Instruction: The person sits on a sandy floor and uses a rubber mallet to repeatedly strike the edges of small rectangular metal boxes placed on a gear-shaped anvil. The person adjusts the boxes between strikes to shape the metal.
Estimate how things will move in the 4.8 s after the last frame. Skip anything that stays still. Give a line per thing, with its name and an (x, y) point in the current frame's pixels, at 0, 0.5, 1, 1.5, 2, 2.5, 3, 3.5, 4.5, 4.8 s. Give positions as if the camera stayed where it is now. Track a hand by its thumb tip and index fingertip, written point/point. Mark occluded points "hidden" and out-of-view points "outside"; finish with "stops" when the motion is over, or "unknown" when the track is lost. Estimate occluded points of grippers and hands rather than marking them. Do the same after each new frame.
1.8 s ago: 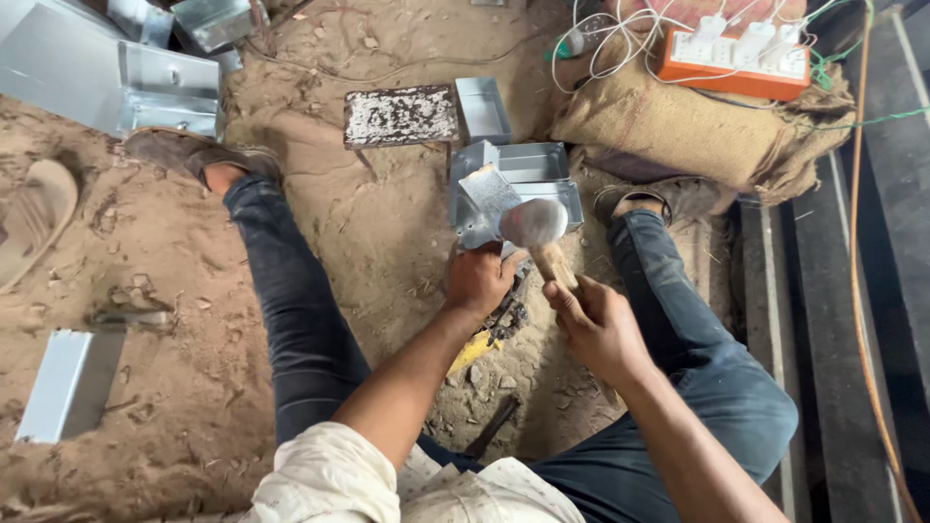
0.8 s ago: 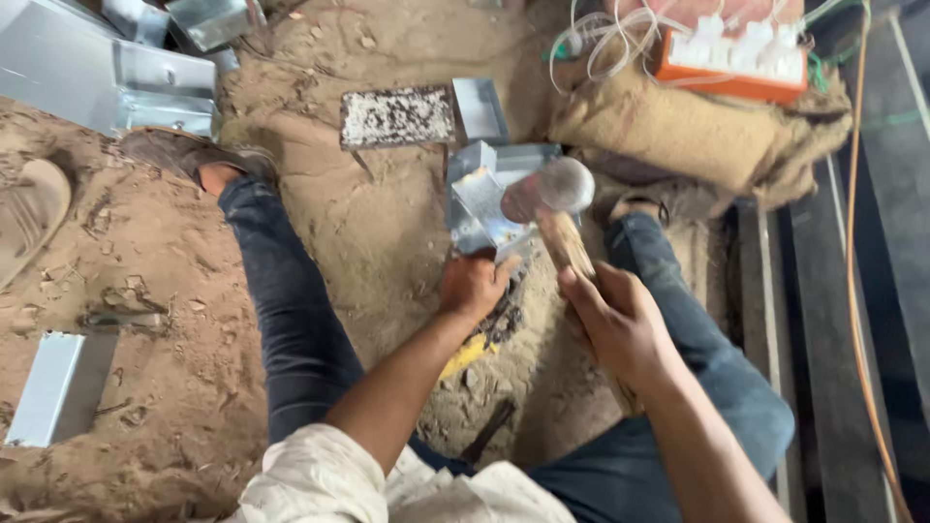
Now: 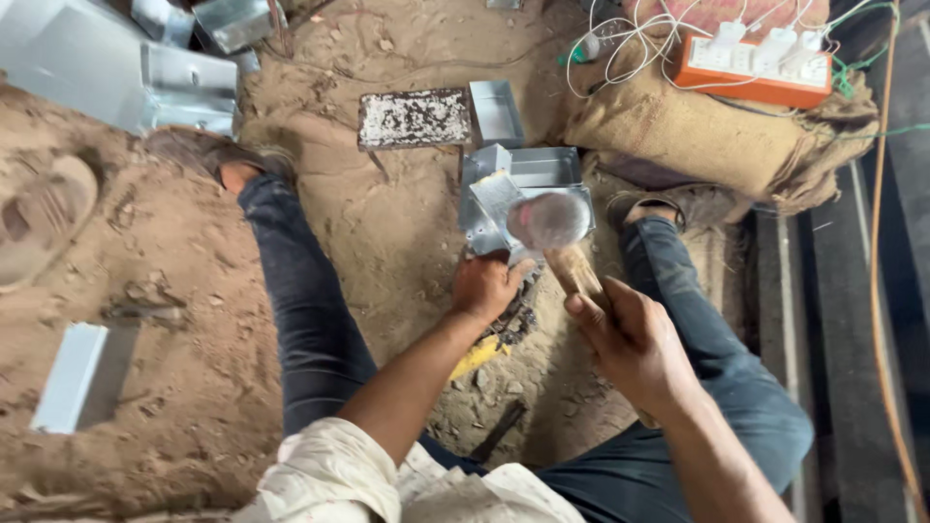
left hand: (528, 264)/(501, 276) (525, 266)/(511, 263) (530, 264)/(515, 256) (503, 226)/(503, 229) (514, 185)/(504, 203) (515, 168)/(491, 196) (514, 175)/(491, 205) (514, 174)/(499, 197) stops
right hand: (570, 303)/(591, 332) (560, 301)/(574, 324) (569, 307)/(566, 315) (581, 296)/(581, 307) (585, 292)/(586, 303) (594, 288)/(577, 309) (576, 285)/(576, 303) (593, 265)/(591, 295) (584, 257)/(585, 290) (577, 254)/(575, 280)

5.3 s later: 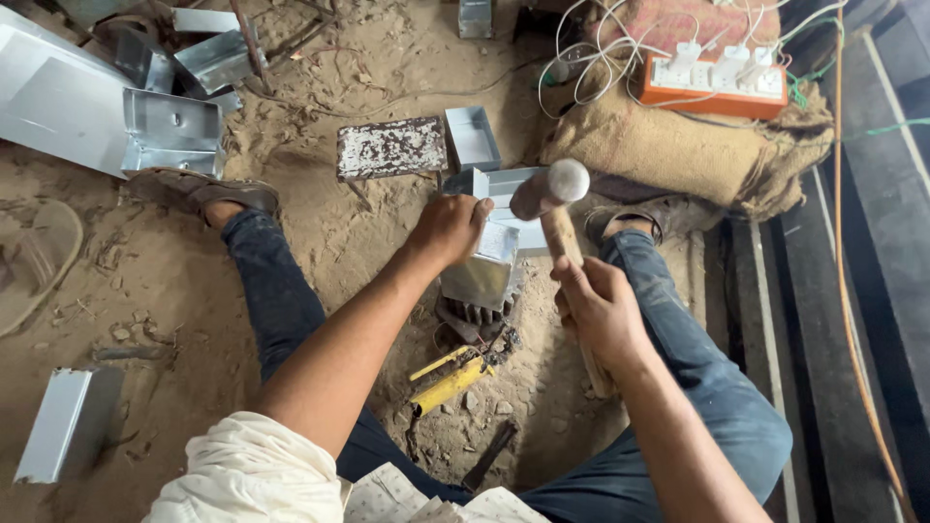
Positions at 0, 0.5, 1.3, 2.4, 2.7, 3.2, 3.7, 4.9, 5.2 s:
left hand: (484, 201)/(475, 229) (483, 202)/(467, 234) (452, 191)/(448, 229) (504, 275)/(493, 265) (505, 276)/(494, 267) (506, 277)/(498, 274) (505, 277)/(490, 277) (489, 280)/(483, 285) (490, 280)/(480, 285)
right hand: (559, 258)/(550, 282) (573, 292)/(569, 312) (541, 312)/(552, 332) (545, 307)/(548, 330) (558, 298)/(553, 313) (541, 301)/(545, 322) (540, 303)/(552, 324) (531, 314)/(541, 324) (524, 318)/(543, 336)

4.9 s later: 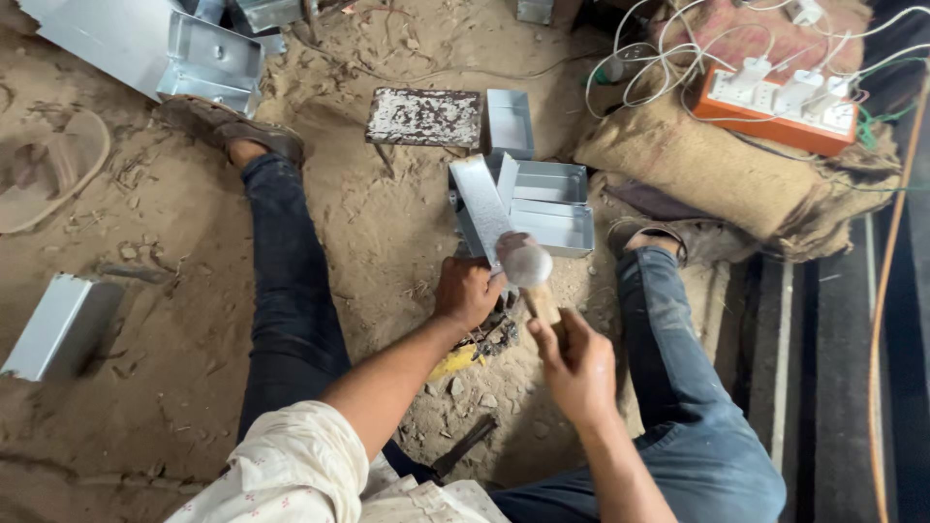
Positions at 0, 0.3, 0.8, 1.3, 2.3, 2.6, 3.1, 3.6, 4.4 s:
right hand: (533, 321)/(542, 334) (526, 323)/(542, 346) (522, 321)/(529, 334) (534, 316)/(542, 341) (529, 303)/(538, 332) (532, 316)/(535, 339) (527, 320)/(533, 336) (538, 312)/(545, 333) (558, 304)/(547, 332)

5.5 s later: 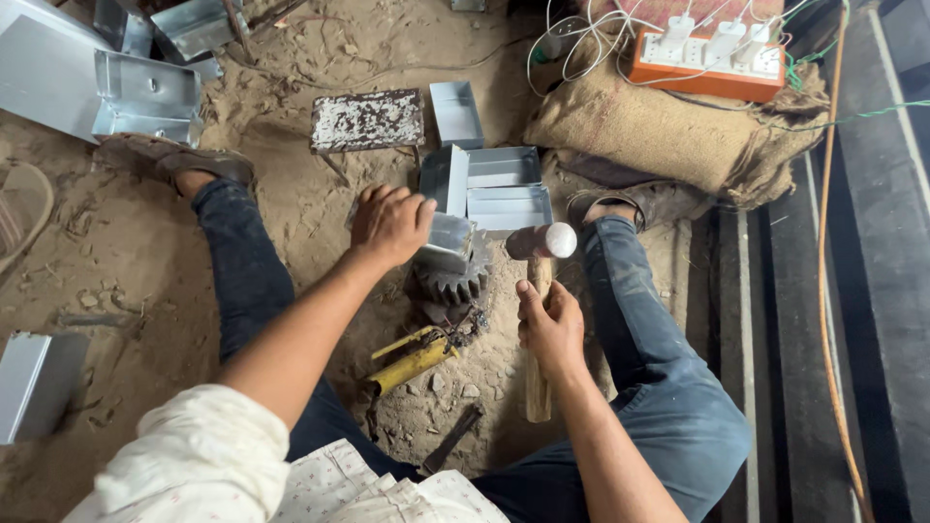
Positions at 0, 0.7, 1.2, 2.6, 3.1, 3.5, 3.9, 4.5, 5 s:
left hand: (433, 197)/(425, 209) (452, 214)/(443, 224) stops
right hand: (520, 284)/(525, 295) (500, 287)/(497, 284) (494, 278)/(501, 291) (493, 257)/(503, 256) (487, 261)/(502, 283) (488, 263)/(509, 291) (487, 263)/(513, 287) stops

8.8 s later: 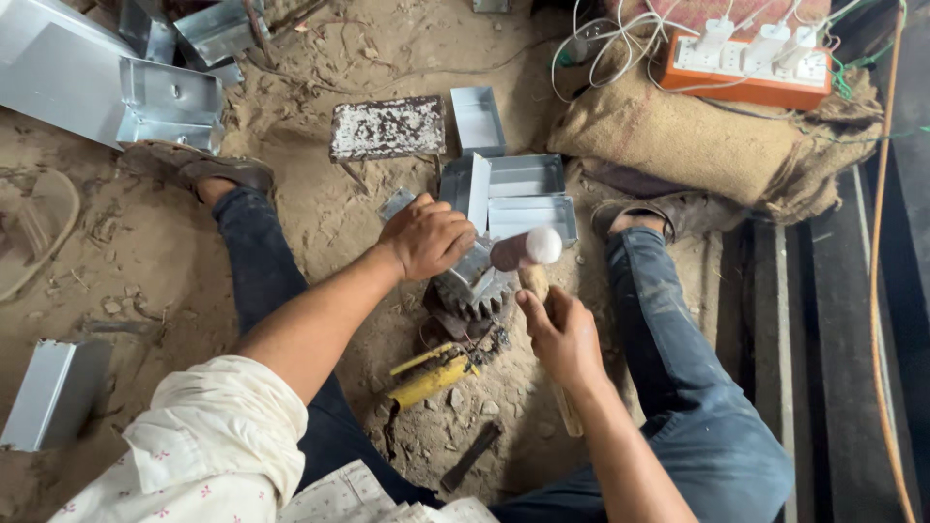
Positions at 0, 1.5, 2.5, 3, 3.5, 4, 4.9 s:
left hand: (470, 239)/(460, 239) (467, 224)/(460, 230) (454, 268)/(461, 236) (464, 257)/(461, 247) (482, 274)/(462, 277) (482, 274)/(469, 287) (488, 277)/(465, 299)
right hand: (519, 293)/(532, 320) (522, 293)/(543, 318) (532, 298)/(540, 328) (543, 294)/(548, 322) (538, 291)/(537, 304) (514, 277)/(545, 296) (506, 302)/(539, 314)

